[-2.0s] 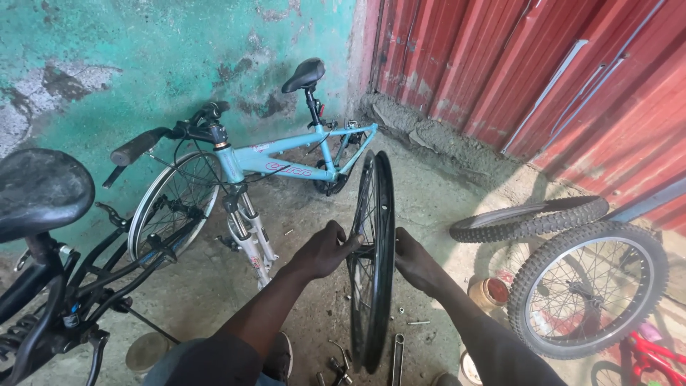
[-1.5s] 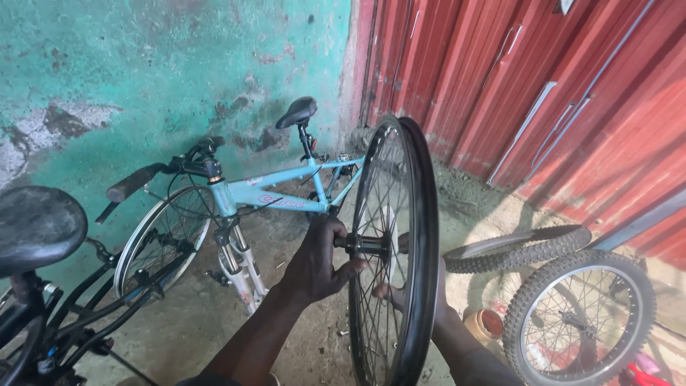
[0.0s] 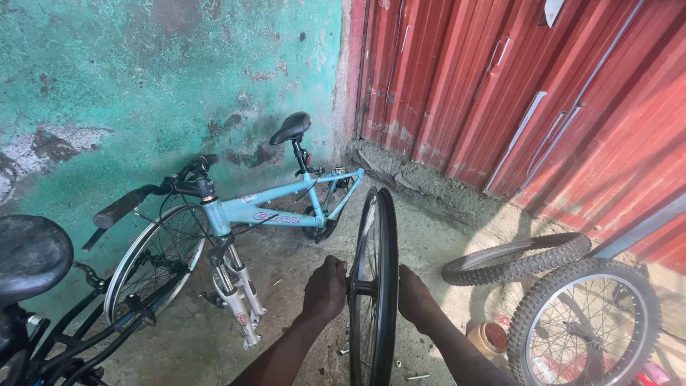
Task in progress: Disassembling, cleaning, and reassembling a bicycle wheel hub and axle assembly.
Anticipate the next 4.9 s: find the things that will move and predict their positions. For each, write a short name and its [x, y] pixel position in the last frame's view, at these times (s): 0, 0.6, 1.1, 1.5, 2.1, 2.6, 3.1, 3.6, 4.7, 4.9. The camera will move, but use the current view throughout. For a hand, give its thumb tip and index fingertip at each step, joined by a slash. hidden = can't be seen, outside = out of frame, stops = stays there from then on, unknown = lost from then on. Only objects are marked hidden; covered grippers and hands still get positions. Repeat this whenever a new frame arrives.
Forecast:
black bicycle wheel without tire: [373, 288] [374, 288] [377, 279] [387, 267] [373, 286] [373, 285] [353, 279] [350, 284] [346, 282] [353, 283]
translucent plastic spoke protector disc: hidden [394, 255] hidden hidden hidden hidden [370, 279] [366, 283] [367, 280] [372, 280]
left hand: [343, 267]/[340, 272] [343, 265]/[341, 272] [366, 266]/[345, 260] [370, 297]/[357, 258] [345, 264]/[343, 270] [343, 262]/[342, 267] [338, 265]/[336, 274] [330, 261]/[335, 270] [293, 218]/[338, 236] [290, 211]/[339, 231]
right hand: [381, 280]/[386, 278] [376, 279]/[384, 276] [372, 275]/[384, 270] [385, 308]/[400, 267] [394, 278]/[391, 273] [392, 279]/[388, 279] [387, 257]/[378, 262] [361, 278]/[377, 285] [383, 272]/[376, 278] [386, 272]/[387, 276]

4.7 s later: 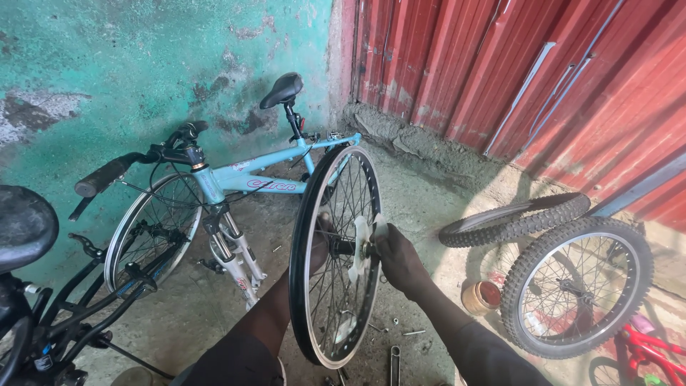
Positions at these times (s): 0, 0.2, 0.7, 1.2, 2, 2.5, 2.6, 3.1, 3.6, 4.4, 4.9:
black bicycle wheel without tire: [341, 249] [348, 250] [350, 237] [360, 227] [340, 234] [376, 227] [385, 223] [440, 208] outside [456, 216] [352, 216]
translucent plastic spoke protector disc: [362, 247] [368, 247] [366, 234] [379, 218] [429, 183] [457, 208] [454, 207] [520, 222] hidden hidden hidden
left hand: [284, 186]/[332, 203] [280, 178]/[333, 198] [326, 213]/[324, 203] [325, 212]/[328, 197] [319, 208]/[316, 201] [345, 208]/[343, 200] [351, 211]/[348, 200] [403, 219]/[400, 191] outside [426, 245]/[430, 203] [319, 245]/[321, 214]
right hand: [378, 238]/[372, 244] [382, 238]/[383, 242] [405, 245]/[412, 232] [378, 243]/[393, 244] [433, 214]/[430, 217] [472, 234]/[471, 232] [463, 235]/[460, 234] [512, 250]/[518, 251] outside [491, 237]/[499, 234] [386, 225]/[390, 222]

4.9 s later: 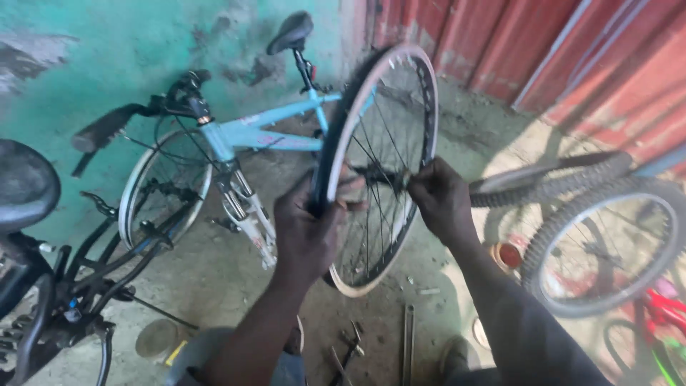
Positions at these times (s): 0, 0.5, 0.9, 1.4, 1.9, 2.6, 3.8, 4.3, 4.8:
black bicycle wheel without tire: [375, 174] [383, 172] [378, 185] [350, 190] [366, 202] [366, 202] [368, 203] [365, 200] [355, 204]
left hand: [342, 203]/[344, 170] [351, 201]/[356, 172] [312, 175]/[331, 177] [332, 176]/[346, 185] [343, 180]/[354, 186] [333, 185]/[345, 181] [333, 181]/[344, 172] [328, 178]/[342, 169] [321, 187]/[335, 174]
right hand: [409, 184]/[414, 181] [414, 184]/[412, 183] [420, 190]/[416, 190] [391, 194]/[392, 194] [396, 199]/[393, 206] [391, 195]/[386, 203] [383, 200]/[387, 208] [379, 203]/[382, 205] [381, 208]/[380, 208]

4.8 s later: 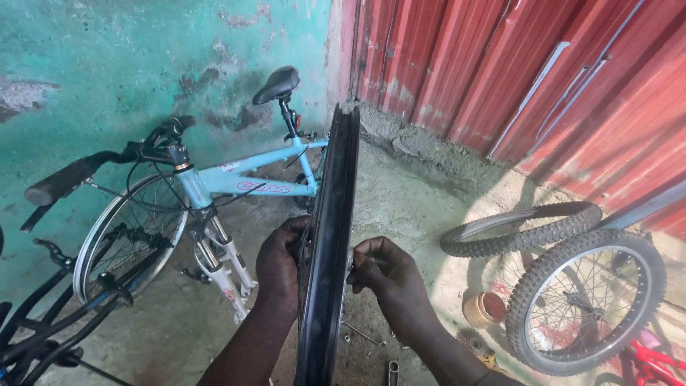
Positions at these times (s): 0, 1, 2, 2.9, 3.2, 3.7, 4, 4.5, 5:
black bicycle wheel without tire: [330, 257] [312, 255] [361, 232] [430, 263] stops
dirty yellow rag: hidden hidden hidden [564, 336] [564, 336] [564, 336] [544, 327] outside outside
flat metal cone wrenches: hidden hidden hidden hidden hidden outside [427, 320] [426, 330] [425, 340]
left hand: [296, 236]/[311, 223] [300, 233]/[313, 226] [288, 205]/[313, 228] [377, 291]/[374, 277] [458, 361]/[461, 353] outside [444, 337]/[443, 349] [434, 349]/[434, 357] [433, 363]/[432, 372]
right hand: [357, 262]/[357, 261] [359, 266]/[361, 248] [394, 235]/[389, 234] [441, 333]/[435, 331] outside/[480, 381] outside [481, 351]/[493, 347] outside [445, 362]/[481, 348]

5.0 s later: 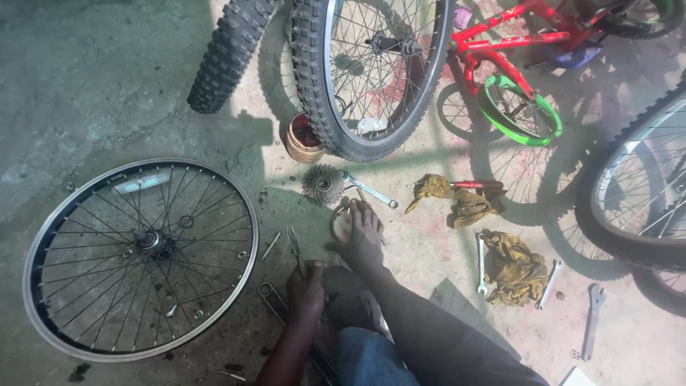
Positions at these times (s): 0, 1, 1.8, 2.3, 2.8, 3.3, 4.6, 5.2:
black bicycle wheel without tire: [148, 251] [148, 251] [26, 322] outside hidden hidden hidden hidden
flat metal cone wrenches: [296, 250] [193, 380] [122, 346] outside hidden outside outside outside
left hand: [318, 266]/[324, 272] outside [147, 324]/[158, 336] outside unknown
right hand: [332, 242]/[354, 200] [311, 268]/[310, 260] [230, 286]/[233, 275] [63, 251]/[78, 242] outside outside unknown

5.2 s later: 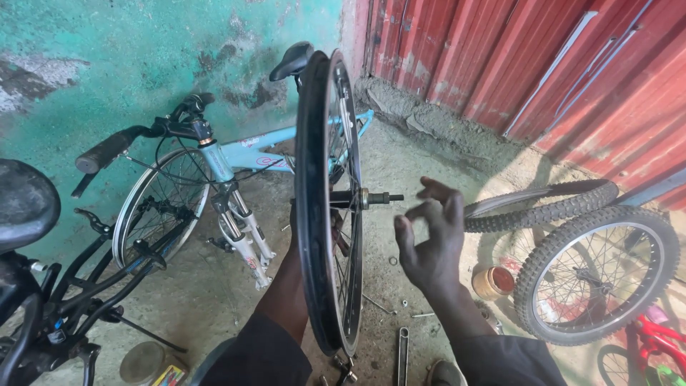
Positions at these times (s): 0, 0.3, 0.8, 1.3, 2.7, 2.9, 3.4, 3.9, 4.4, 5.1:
black bicycle wheel without tire: [331, 199] [354, 194] [389, 267] [381, 235] [392, 234] [390, 232] [390, 233] [396, 232] [396, 231] [390, 235]
dirty yellow rag: [554, 368] [554, 368] [554, 368] [554, 368] [426, 269] [414, 256] [413, 252] [410, 254] [413, 256] [424, 257]
flat metal cone wrenches: [312, 159] [312, 156] [335, 179] [353, 198] [375, 203] [366, 200] [374, 205] [385, 210] [380, 206] [371, 202]
left hand: [326, 166]/[335, 178] [326, 164]/[337, 182] [375, 228]/[362, 233] [369, 219]/[359, 221] [386, 220]/[380, 220] [382, 217]/[376, 219] [385, 225]/[381, 221] [394, 227]/[389, 227] [390, 225]/[386, 223] [388, 219]/[379, 217]
right hand: [399, 212]/[404, 217] [384, 196]/[383, 188] [416, 261]/[413, 261] [460, 297]/[457, 290] [414, 236]/[418, 241] [399, 243]/[399, 249] [395, 252]/[398, 251] [401, 250]/[400, 258] [391, 265]/[400, 259] [394, 258]/[396, 245]

